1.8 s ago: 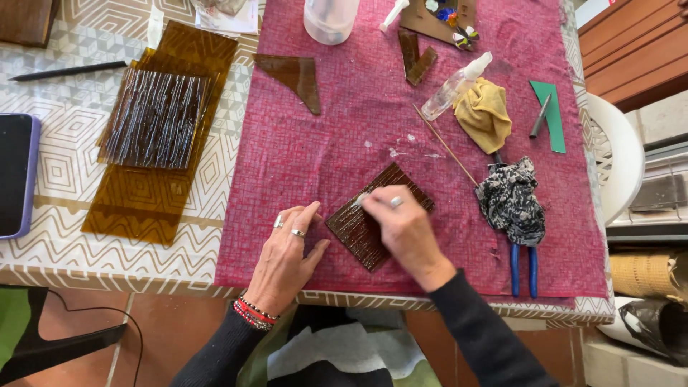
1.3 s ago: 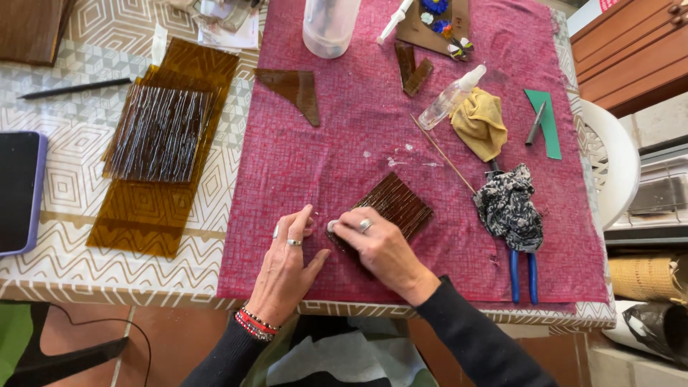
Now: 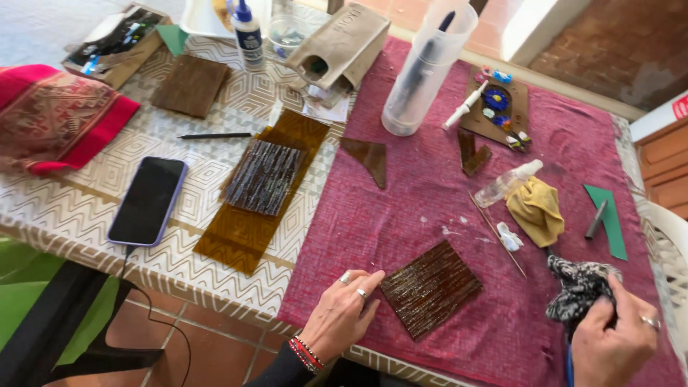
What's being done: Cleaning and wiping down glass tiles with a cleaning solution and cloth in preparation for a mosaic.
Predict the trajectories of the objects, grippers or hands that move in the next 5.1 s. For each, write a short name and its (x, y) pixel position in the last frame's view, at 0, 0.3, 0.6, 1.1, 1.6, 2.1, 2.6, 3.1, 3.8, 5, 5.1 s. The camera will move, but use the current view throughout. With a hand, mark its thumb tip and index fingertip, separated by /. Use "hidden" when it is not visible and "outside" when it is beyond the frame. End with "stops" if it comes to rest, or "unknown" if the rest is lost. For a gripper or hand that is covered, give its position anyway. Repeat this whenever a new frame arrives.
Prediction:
textured amber glass tile: (431, 289) (431, 289) (431, 289) (431, 289) (431, 289) (431, 289) (431, 289) (431, 289) (431, 289) (472, 277) (464, 283)
black-and-white patterned cloth: (581, 288) (426, 279) (460, 253) (405, 274) (448, 249) (433, 251) (397, 268) (433, 261) (416, 288) (563, 326) (563, 320)
left hand: (376, 303)/(380, 270) (376, 308)/(379, 267) (377, 310)/(379, 264) (377, 309)/(376, 263) (378, 310)/(377, 262) (373, 310)/(366, 256) (345, 302)/(363, 255) (345, 301)/(365, 255) (384, 306)/(392, 271) (450, 323)/(476, 314) (449, 329)/(472, 321)
right hand: (609, 316)/(611, 291) (415, 288)/(423, 283) (440, 262)/(449, 264) (403, 265)/(412, 268) (441, 236)/(447, 247) (422, 241)/(426, 244) (381, 261)/(389, 265) (427, 248)/(433, 254) (423, 288)/(428, 294) (628, 332)/(588, 292) (628, 333)/(585, 290)

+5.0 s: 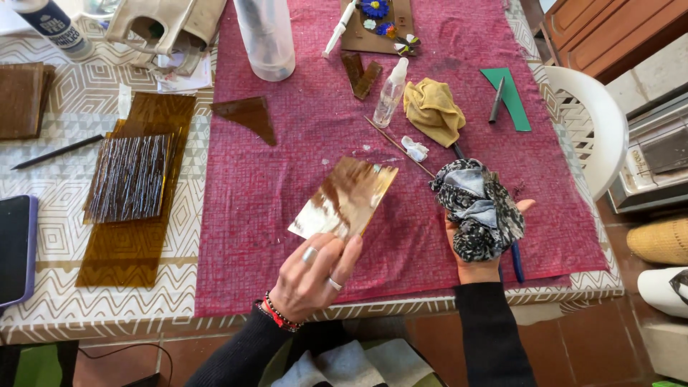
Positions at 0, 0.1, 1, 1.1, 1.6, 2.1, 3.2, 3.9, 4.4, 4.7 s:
textured amber glass tile: (345, 200) (343, 208) (331, 211) stops
black-and-white patterned cloth: (478, 210) (477, 204) (363, 215) (340, 223) (364, 181) (342, 213) (377, 226) (341, 222) (348, 191) (334, 225)
left hand: (346, 251)/(358, 236) (351, 257)/(363, 242) (273, 245)/(260, 214) (273, 244)/(261, 211) (273, 249)/(261, 217) stops
right hand: (527, 196)/(487, 172) (528, 196)/(484, 171) (327, 210)/(336, 209) (317, 227)/(326, 224) (336, 175)/(344, 174) (309, 201)/(317, 201) (352, 219)/(360, 223) (292, 243)/(304, 244) (323, 178)/(330, 183) (290, 235)/(301, 237)

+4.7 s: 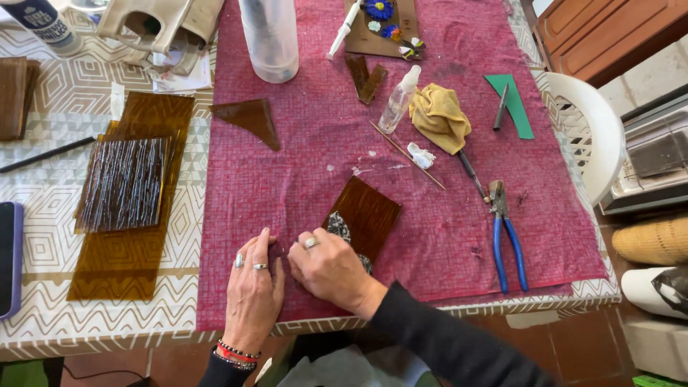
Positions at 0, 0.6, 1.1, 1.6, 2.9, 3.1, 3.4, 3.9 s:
textured amber glass tile: (360, 220) (360, 220) (377, 235) (355, 235) (121, 168) (133, 169) (122, 168) (125, 172)
black-and-white patterned cloth: (340, 236) (438, 216) (447, 204) (443, 204) (436, 195) (411, 205) (360, 189) (360, 189)
left hand: (277, 262)/(263, 227) (359, 273)/(322, 231) (362, 267)/(326, 207) (323, 224)/(327, 215) (79, 174)/(78, 165) (87, 174)/(84, 168) (83, 182)/(67, 175) (23, 142)/(4, 135)
right hand: (294, 247)/(306, 250) (445, 192)/(452, 198) (438, 202)/(447, 205) (436, 205)/(445, 206) (438, 197)/(442, 202) (412, 192)/(420, 197) (281, 190)/(282, 171) (117, 240)/(89, 204)

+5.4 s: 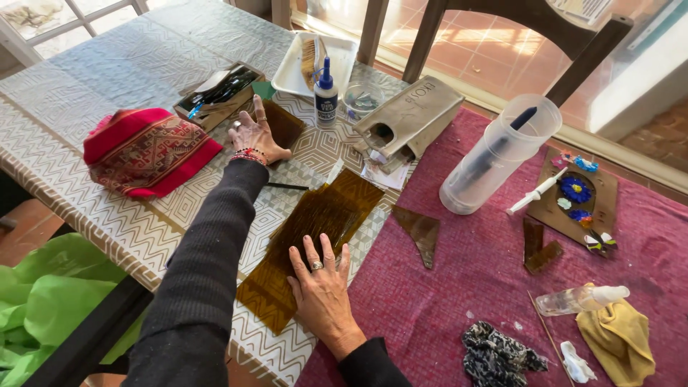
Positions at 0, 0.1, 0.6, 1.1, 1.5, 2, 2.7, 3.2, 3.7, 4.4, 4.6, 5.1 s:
black-and-white patterned cloth: (500, 355) (500, 355) (500, 355) (500, 355) (589, 382) outside outside stops
stack of brown glass tiles: (276, 127) (274, 126) (277, 135) (444, 245) (440, 233) (431, 239) stops
textured amber glass tile: hidden hidden hidden hidden hidden (478, 244) outside stops
small clear spray bottle: (578, 300) (578, 300) (578, 300) (578, 300) (578, 300) (578, 300) (578, 300) (608, 298) outside outside outside outside
left hand: (290, 156)/(251, 96) (288, 156)/(250, 94) (293, 149)/(231, 106) (440, 281)/(417, 207) (444, 263)/(414, 201) (464, 274)/(458, 225) (476, 322)/(492, 302) (458, 322)/(490, 310) (443, 303)/(471, 288) (437, 292)/(462, 278) (458, 330)/(482, 315) (446, 307)/(471, 291)
right hand: (290, 279)/(292, 247) (291, 279)/(292, 248) (285, 286)/(291, 251) (428, 365)/(442, 339) outside outside outside (584, 294)/(671, 281) outside/(639, 374) outside/(613, 378) outside/(613, 382) outside/(556, 384)

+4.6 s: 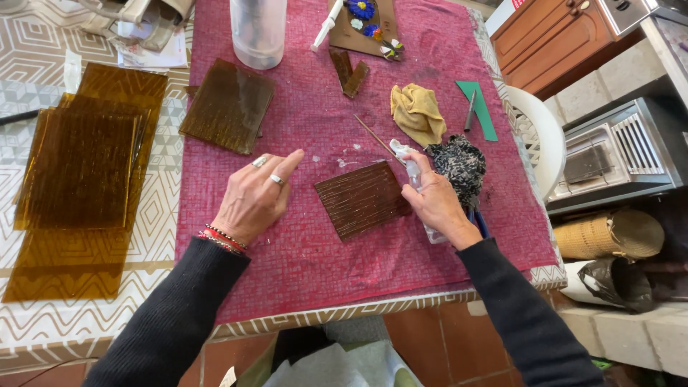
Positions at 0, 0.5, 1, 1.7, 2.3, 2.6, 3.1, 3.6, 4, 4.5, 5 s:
textured amber glass tile: (361, 200) (361, 200) (366, 196) (369, 193) (345, 189) (343, 197) stops
small clear spray bottle: (421, 196) (384, 203) (430, 214) (448, 230) (445, 227) (420, 217) (419, 222) (406, 191) (373, 226) (348, 234) (346, 193)
left hand: (286, 174)/(297, 147) (265, 158)/(277, 129) (344, 226)/(326, 186) (337, 189)/(334, 173) (321, 242)/(337, 220) (320, 244)/(323, 219) (197, 155)/(200, 153) (186, 150)/(187, 146) (189, 151)/(188, 142) (188, 156)/(190, 146) (189, 159)/(194, 147)
right hand: (406, 187)/(407, 152) (375, 212)/(374, 174) (414, 203)/(430, 163) (437, 215)/(460, 180) (431, 214)/(449, 176) (406, 211)/(407, 176) (406, 219)/(400, 184) (391, 189)/(387, 156) (367, 236)/(357, 202) (347, 246)/(329, 210) (341, 202)/(328, 165)

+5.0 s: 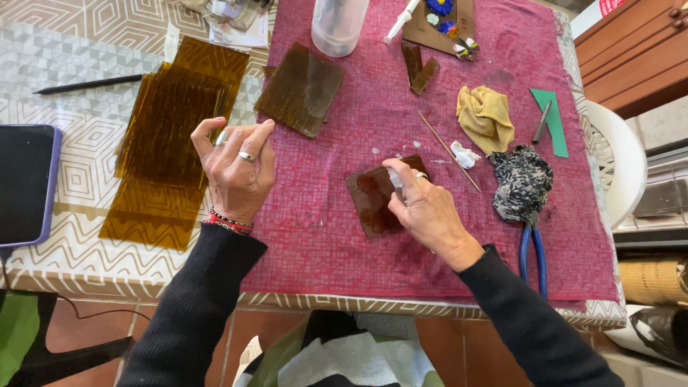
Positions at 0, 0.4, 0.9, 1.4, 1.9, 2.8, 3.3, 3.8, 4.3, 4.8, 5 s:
small white wad: (464, 155) (464, 155) (464, 155) (464, 155) (462, 154) (438, 201) (416, 160) (437, 203) (436, 195) (433, 199) (427, 183)
small clear spray bottle: (401, 190) (425, 187) (448, 101) (413, 77) (412, 83) stops
left hand: (264, 134)/(272, 123) (263, 135)/(271, 124) (265, 139)/(274, 127) (274, 140)/(280, 134) (281, 145)/(291, 135) (384, 216)/(391, 211) (377, 215)/(389, 211) stops
right hand: (393, 198)/(389, 160) (414, 187)/(411, 151) (438, 104)/(491, 45) (385, 87)/(443, 38) (456, 157)/(455, 149) (446, 205)/(439, 195) (422, 163)/(417, 161) (450, 212)/(439, 203) (442, 201)/(436, 193) (443, 203)/(436, 198) (436, 189)/(430, 185)

